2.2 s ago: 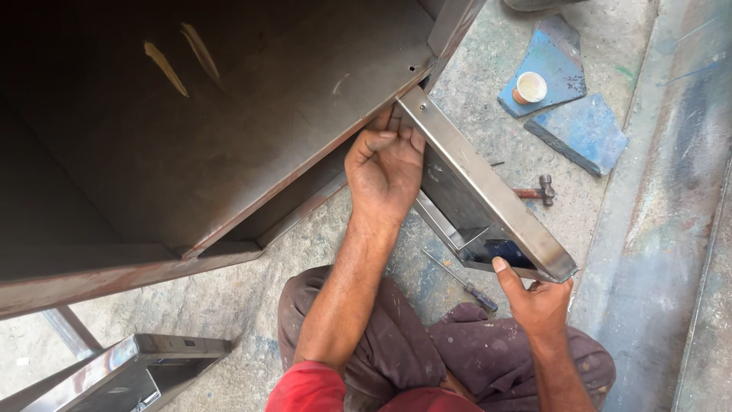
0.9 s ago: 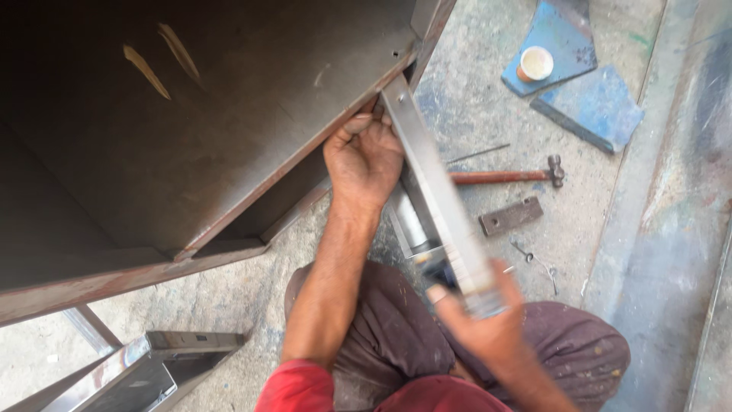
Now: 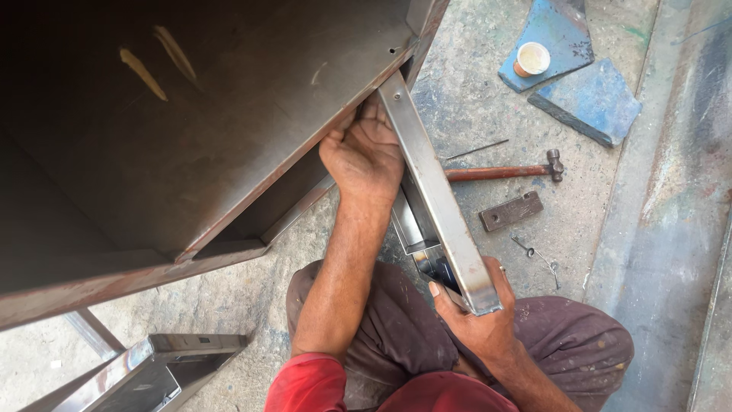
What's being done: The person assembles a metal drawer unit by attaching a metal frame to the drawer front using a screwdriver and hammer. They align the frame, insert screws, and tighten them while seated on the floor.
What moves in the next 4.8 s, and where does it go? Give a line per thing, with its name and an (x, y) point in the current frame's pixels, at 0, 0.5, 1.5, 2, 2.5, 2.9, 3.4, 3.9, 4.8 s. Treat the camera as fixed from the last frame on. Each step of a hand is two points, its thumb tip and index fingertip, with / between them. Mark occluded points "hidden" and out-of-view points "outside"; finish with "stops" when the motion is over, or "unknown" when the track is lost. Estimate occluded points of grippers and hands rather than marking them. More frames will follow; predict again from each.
small steel cabinet door with lock: (435, 197) (438, 193) (426, 190) (447, 190) (459, 158) (469, 149) (488, 129) (493, 128) (485, 139)
ball-peen hammer with reddish handle: (512, 172) (512, 172) (503, 173) (536, 192) (705, 327) (471, 274) (433, 218) (436, 203) (422, 202)
left hand: (342, 104)/(355, 87) (342, 121)/(351, 91) (369, 142)/(366, 112) (435, 161)/(428, 137) (530, 218)/(541, 213) (545, 264)/(548, 233) (556, 250)/(550, 225) (561, 255)/(558, 233) (546, 252)/(554, 232)
right hand: (434, 288)/(451, 266) (459, 288)/(487, 259) (491, 169)/(506, 163) (526, 183)/(526, 176) (635, 371)/(640, 336) (484, 310)/(483, 298) (443, 219)/(420, 212) (442, 210)/(424, 196) (427, 218)/(416, 201)

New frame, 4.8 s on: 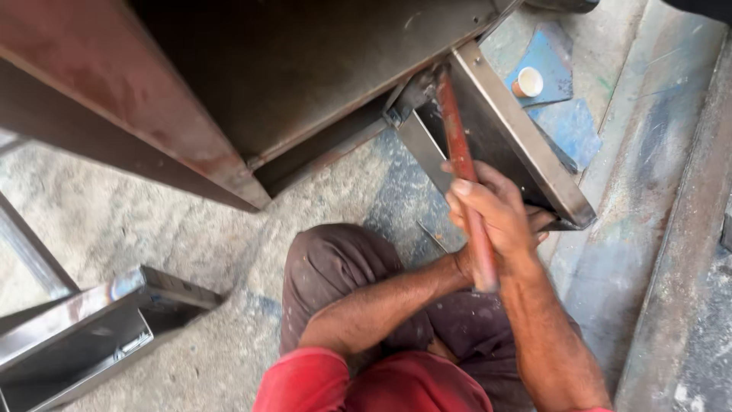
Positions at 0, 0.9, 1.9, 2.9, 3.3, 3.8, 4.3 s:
small steel cabinet door with lock: (498, 135) (487, 142) (510, 153) (499, 166) stops
ball-peen hammer with reddish handle: (461, 169) (462, 268) (499, 268) stops
left hand: (535, 242)/(543, 226) (542, 246)/(547, 215) (434, 67)/(447, 59) (442, 72)/(456, 64) (445, 72)/(458, 65) stops
right hand: (460, 187)/(443, 174) (478, 317)/(466, 279) (550, 241)/(545, 227) (557, 200)/(550, 194) (561, 182)/(563, 172) (491, 55)/(491, 49) (479, 65)/(481, 61)

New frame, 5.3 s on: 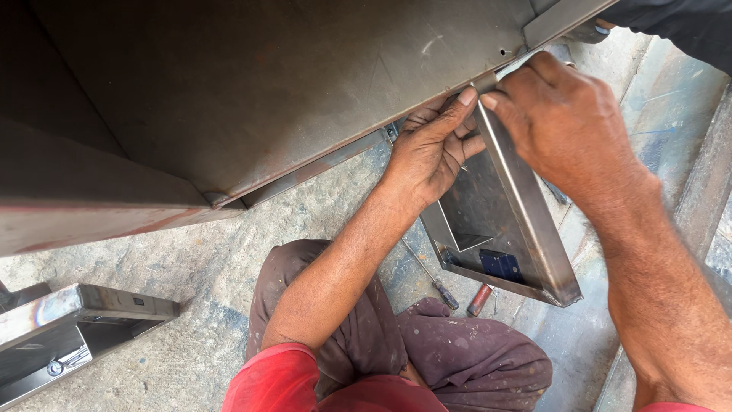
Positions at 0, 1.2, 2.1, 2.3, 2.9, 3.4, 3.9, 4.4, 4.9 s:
small steel cabinet door with lock: (501, 208) (499, 207) (499, 208) (499, 207) (497, 206) (496, 210) (496, 215) (484, 203) (485, 203)
left hand: (463, 100)/(472, 92) (469, 100)/(480, 93) (467, 99)/(479, 91) (468, 99)/(480, 91) (469, 99)/(477, 93) (467, 96)/(474, 83) (459, 90)/(471, 70) (451, 86)/(464, 71) (452, 85)/(464, 72)
right hand: (488, 101)/(508, 89) (506, 97)/(503, 84) (490, 100)/(506, 89) (494, 104)/(504, 91) (497, 100)/(509, 87) (494, 97)/(506, 81) (488, 100)/(493, 76) (483, 94)/(491, 71) (479, 92)/(492, 78)

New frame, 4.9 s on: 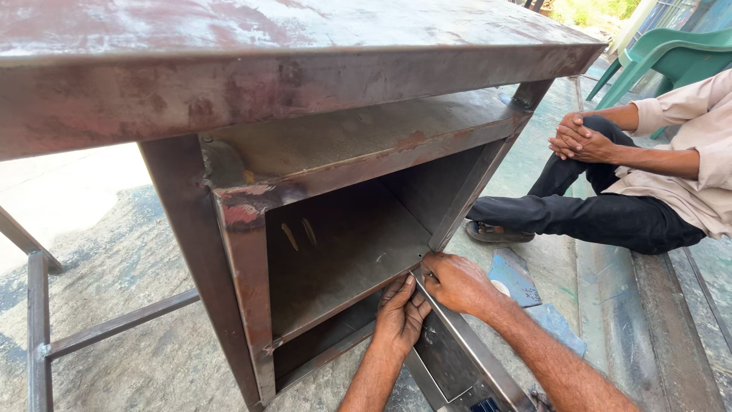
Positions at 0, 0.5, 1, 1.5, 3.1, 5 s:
screwdriver with dark handle: outside outside outside outside hidden (450, 232)
right hand: (423, 278)/(430, 270) (423, 281)/(429, 272) (465, 287)/(478, 291) outside unknown

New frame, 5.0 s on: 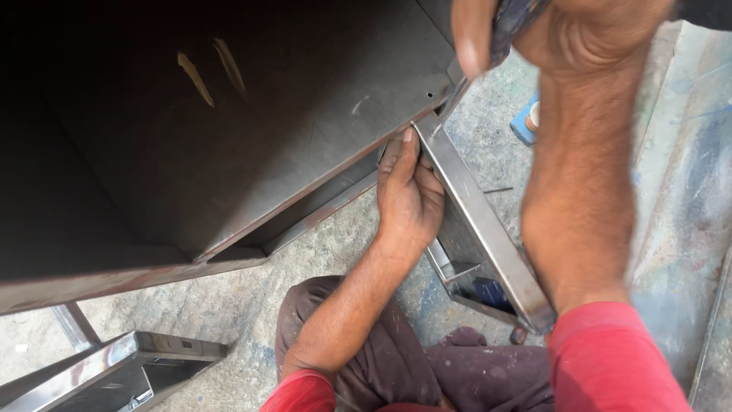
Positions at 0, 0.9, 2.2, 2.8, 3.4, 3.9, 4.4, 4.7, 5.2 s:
small steel cabinet door with lock: (480, 235) (454, 250) (448, 251) (448, 249) (444, 221) (412, 215) (279, 262) stops
screwdriver with dark handle: (486, 57) (455, 63) (464, 57) (447, 97) (615, 166) (480, 256) stops
left hand: (406, 136)/(421, 128) (402, 130)/(420, 128) (400, 128)/(421, 130) (398, 129)/(423, 129) (400, 195)/(390, 173) (446, 315)/(434, 282) (254, 241)/(143, 238) (238, 228)/(193, 228) (269, 239)/(244, 235)
right hand: outside/(555, 24) outside/(431, 19) outside outside/(426, 5) (644, 116)/(624, 89) (466, 278)/(473, 255) (481, 304)/(484, 289) (476, 303)/(479, 290) (475, 306)/(479, 293)

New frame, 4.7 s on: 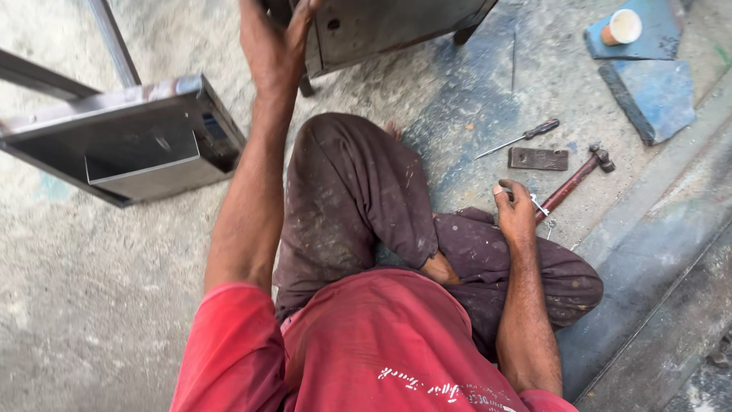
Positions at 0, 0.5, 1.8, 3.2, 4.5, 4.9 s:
keys tied with wire: (543, 213) (543, 213) (543, 213) (419, 165) (380, 81) (361, 75)
left hand: (313, 3)/outside (325, 59)/(302, 48) (323, 77)/(281, 42) (394, 170)/(397, 154) (330, 74)/(285, 36) (330, 72)/(294, 46)
right hand: (496, 187)/(502, 181) (494, 190)/(501, 184) (399, 97)/(399, 97) (438, 191)/(432, 182) (375, 81)/(370, 82) (352, 67)/(347, 68)

